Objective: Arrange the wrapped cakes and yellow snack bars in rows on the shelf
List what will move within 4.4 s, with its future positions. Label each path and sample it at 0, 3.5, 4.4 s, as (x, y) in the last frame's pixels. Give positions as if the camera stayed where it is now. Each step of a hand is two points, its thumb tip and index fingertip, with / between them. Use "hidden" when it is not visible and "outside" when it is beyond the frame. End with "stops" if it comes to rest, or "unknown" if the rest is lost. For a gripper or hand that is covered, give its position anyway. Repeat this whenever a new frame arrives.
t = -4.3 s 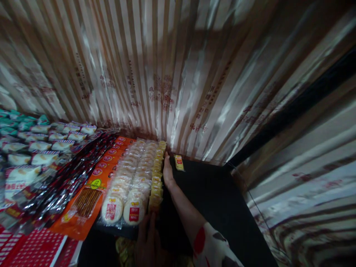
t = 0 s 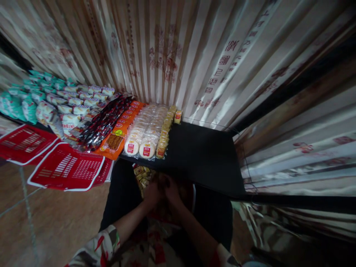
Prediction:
right hand: (165, 182)/(162, 176) (182, 137)/(181, 132) (148, 174)/(145, 169)

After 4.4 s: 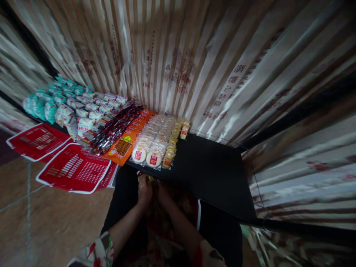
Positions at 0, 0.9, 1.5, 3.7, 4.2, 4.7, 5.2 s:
yellow wrapped snack bar: hidden hidden (177, 190) (185, 135) stops
left hand: (148, 182)/(149, 174) (157, 204)/(161, 194) (174, 195)/(173, 189) (188, 145)/(187, 141) (187, 181)/(189, 174) (169, 208)/(172, 203) (176, 209)/(178, 208)
right hand: (153, 183)/(150, 178) (165, 200)/(163, 192) (182, 190)/(182, 184) (188, 142)/(190, 138) (190, 172)/(187, 165) (185, 204)/(186, 196) (190, 203)/(184, 200)

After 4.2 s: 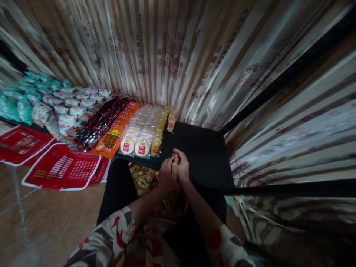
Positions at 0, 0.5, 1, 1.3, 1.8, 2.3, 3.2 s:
yellow wrapped snack bar: hidden hidden (171, 186) (170, 187) (176, 181) (176, 171) (179, 143)
left hand: (173, 164)/(176, 158) (161, 191)/(164, 187) (166, 191)/(168, 190) (162, 192)/(165, 183) (168, 187)/(172, 179) (169, 166)/(170, 174) (177, 146)/(175, 138)
right hand: (177, 156)/(173, 150) (175, 186)/(176, 179) (179, 185)/(175, 182) (181, 186)/(177, 183) (184, 176)/(182, 173) (184, 169)/(182, 162) (179, 150)/(179, 148)

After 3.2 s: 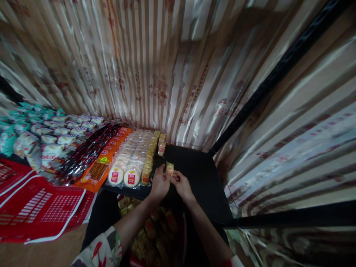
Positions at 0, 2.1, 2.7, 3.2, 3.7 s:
yellow wrapped snack bar: (169, 169) (160, 146) stops
left hand: (166, 173)/(164, 164) (165, 155)/(165, 150) stops
right hand: (169, 177)/(169, 174) (164, 155)/(164, 147) (166, 153)/(165, 144) (167, 151)/(164, 141) (168, 149)/(166, 141)

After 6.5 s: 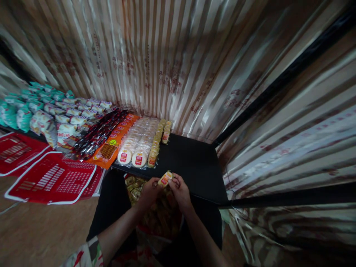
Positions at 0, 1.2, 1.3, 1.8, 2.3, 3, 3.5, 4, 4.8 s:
yellow wrapped snack bar: (165, 179) (166, 140) stops
left hand: (162, 185)/(162, 183) (169, 155)/(170, 146) (169, 155)/(170, 146) (170, 153)/(169, 145) (169, 158)/(169, 151) (142, 218)/(145, 211) (145, 211)/(142, 207) (152, 204)/(148, 201) (166, 191)/(164, 182)
right hand: (170, 180)/(172, 174) (168, 142)/(170, 136) (168, 142)/(170, 136) (166, 142)/(168, 137) (170, 149)/(171, 146) (157, 220)/(153, 217) (152, 228)/(150, 216) (156, 221)/(156, 206) (182, 191)/(181, 182)

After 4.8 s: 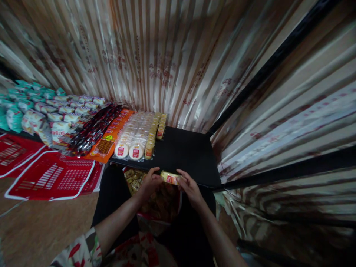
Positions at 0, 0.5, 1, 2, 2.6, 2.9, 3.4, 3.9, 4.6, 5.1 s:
yellow wrapped snack bar: (171, 178) (169, 159) (163, 138) (161, 135) (160, 136) stops
yellow wrapped snack bar: hidden hidden hidden hidden hidden hidden hidden hidden (160, 182) (165, 164)
left hand: (163, 179)/(161, 171) (168, 165)/(165, 163) (164, 157)/(164, 151) (161, 146)/(162, 141) (162, 146)/(162, 141) (161, 155)/(164, 151) (147, 195)/(151, 190) (147, 196)/(151, 187) (158, 188)/(157, 187) (162, 168)/(160, 167)
right hand: (177, 178)/(177, 171) (172, 161)/(175, 155) (164, 140)/(166, 133) (162, 139)/(164, 135) (163, 142)/(164, 136) (165, 152)/(163, 146) (154, 194)/(151, 189) (157, 194)/(153, 188) (166, 179)/(164, 171) (166, 169)/(165, 164)

